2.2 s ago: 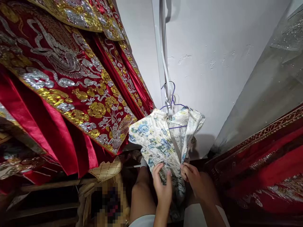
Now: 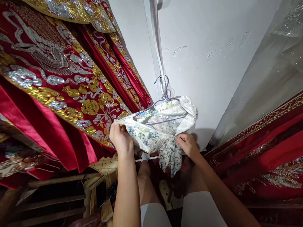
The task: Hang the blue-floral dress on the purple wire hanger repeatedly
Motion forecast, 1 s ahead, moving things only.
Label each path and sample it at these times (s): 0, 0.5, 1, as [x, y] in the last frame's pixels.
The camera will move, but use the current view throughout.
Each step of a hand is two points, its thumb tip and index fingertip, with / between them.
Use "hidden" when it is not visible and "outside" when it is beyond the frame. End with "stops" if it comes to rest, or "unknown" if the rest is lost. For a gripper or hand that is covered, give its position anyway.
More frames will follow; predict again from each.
blue floral dress: [161, 132] [177, 148] [177, 167]
left hand: [117, 121]/[119, 125] [145, 133]/[147, 135] [177, 162]/[183, 161]
right hand: [175, 138]/[181, 145] [185, 166]/[193, 177] [176, 134]/[170, 147]

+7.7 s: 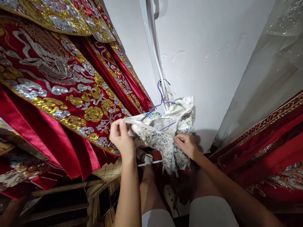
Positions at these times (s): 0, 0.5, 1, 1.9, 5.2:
blue floral dress: [166, 132] [172, 150] [179, 168] [168, 155] [179, 139]
purple wire hanger: [164, 112] [164, 112] [164, 112] [164, 112] [163, 104]
left hand: [124, 123]/[127, 124] [147, 155]/[149, 154] [176, 170]/[182, 166] [145, 162]/[145, 163] [141, 125]/[149, 129]
right hand: [173, 137]/[180, 145] [175, 179]/[179, 187] [175, 150]/[171, 164] [176, 121]/[174, 118] [212, 83]/[198, 93]

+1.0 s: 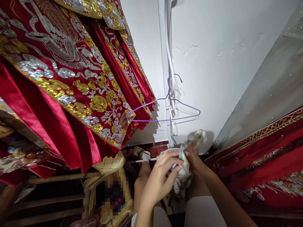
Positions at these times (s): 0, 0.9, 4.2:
blue floral dress: [184, 167] [170, 153] [186, 137]
purple wire hanger: [166, 110] [166, 110] [171, 100]
left hand: [181, 169]/[187, 164] [147, 159]/[146, 159] [148, 120]/[154, 125]
right hand: [180, 148]/[173, 162] [181, 120]/[178, 116] [226, 81]/[208, 91]

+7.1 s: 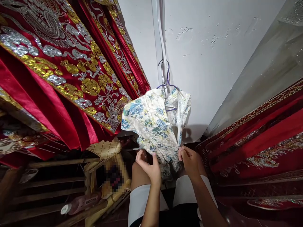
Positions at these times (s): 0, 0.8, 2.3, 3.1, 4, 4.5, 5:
blue floral dress: [159, 129] [158, 122] [163, 121] [183, 138] [167, 150] [164, 140] [170, 134]
purple wire hanger: [168, 96] [168, 96] [168, 96] [168, 96] [168, 96] [168, 96] [185, 92]
left hand: [157, 152]/[147, 149] [172, 151]/[173, 150] [127, 121]/[128, 121] [176, 143]/[180, 148] [163, 145]/[165, 145] [138, 140]/[139, 143] [142, 105]/[146, 101]
right hand: [179, 149]/[181, 160] [175, 135]/[176, 140] [175, 134]/[178, 140] [179, 131]/[173, 139] [167, 140]/[169, 143] [176, 109]/[171, 109] [190, 109]/[187, 109]

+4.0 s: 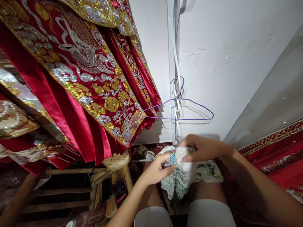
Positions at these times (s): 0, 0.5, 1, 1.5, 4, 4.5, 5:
blue floral dress: [184, 172] [177, 157] [184, 150] [188, 146] [172, 163] [172, 144] [175, 144]
purple wire hanger: [178, 109] [178, 109] [203, 109] [195, 109] hidden hidden [179, 110]
left hand: [177, 164]/[180, 164] [149, 154]/[149, 158] [155, 118]/[158, 114] [162, 111]/[166, 115] unknown
right hand: [184, 160]/[186, 164] [189, 123]/[184, 122] [205, 124]/[202, 124] [219, 122]/[224, 104] [196, 149]/[173, 132] [187, 179]/[178, 175] [184, 172]/[185, 177]

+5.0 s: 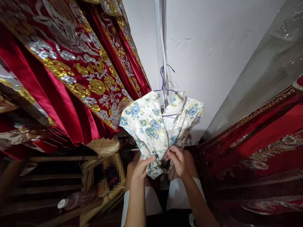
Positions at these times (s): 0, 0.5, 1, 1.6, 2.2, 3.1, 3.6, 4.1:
blue floral dress: [160, 129] [158, 127] [166, 126] [167, 124] [165, 117] [182, 134] [175, 146] [163, 139]
right hand: [166, 151]/[168, 156] [168, 149]/[171, 158] [161, 153]/[162, 161] [168, 105]/[166, 111] [168, 118]/[170, 125] [179, 131]/[168, 140] [173, 134]/[172, 136] [177, 113]/[170, 109]

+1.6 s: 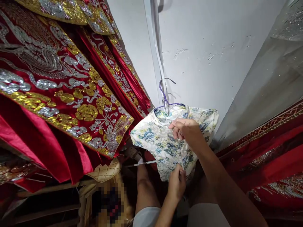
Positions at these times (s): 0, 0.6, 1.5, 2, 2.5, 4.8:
blue floral dress: [171, 142] [169, 138] [192, 155] [185, 173] [168, 158] [172, 163]
purple wire hanger: [169, 110] [169, 110] [169, 110] [169, 110] [169, 110] [139, 137]
left hand: [184, 172]/[183, 176] [154, 126]/[156, 127] [179, 161]/[183, 167] [175, 159]/[173, 169] [140, 154]/[140, 158] [136, 128]/[140, 134]
right hand: [172, 123]/[170, 130] [172, 136]/[176, 145] [187, 151]/[175, 161] [182, 158]/[181, 159] [182, 127]/[173, 122] [208, 160]/[171, 159]

